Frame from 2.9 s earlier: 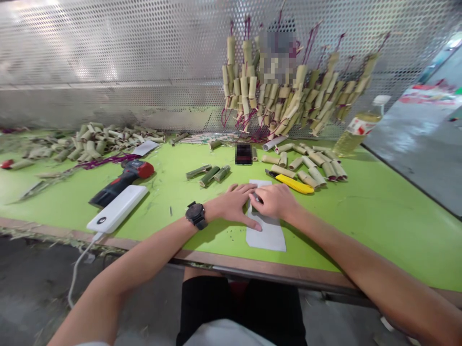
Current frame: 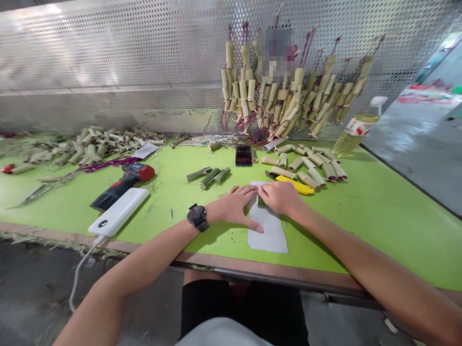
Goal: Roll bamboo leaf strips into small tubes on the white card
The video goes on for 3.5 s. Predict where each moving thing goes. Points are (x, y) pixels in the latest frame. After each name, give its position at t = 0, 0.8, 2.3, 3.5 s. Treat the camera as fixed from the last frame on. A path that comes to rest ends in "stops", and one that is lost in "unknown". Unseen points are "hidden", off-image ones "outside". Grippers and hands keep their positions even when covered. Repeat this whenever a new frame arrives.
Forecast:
small green bamboo piece: (261, 201) (260, 201) (267, 192) (256, 207)

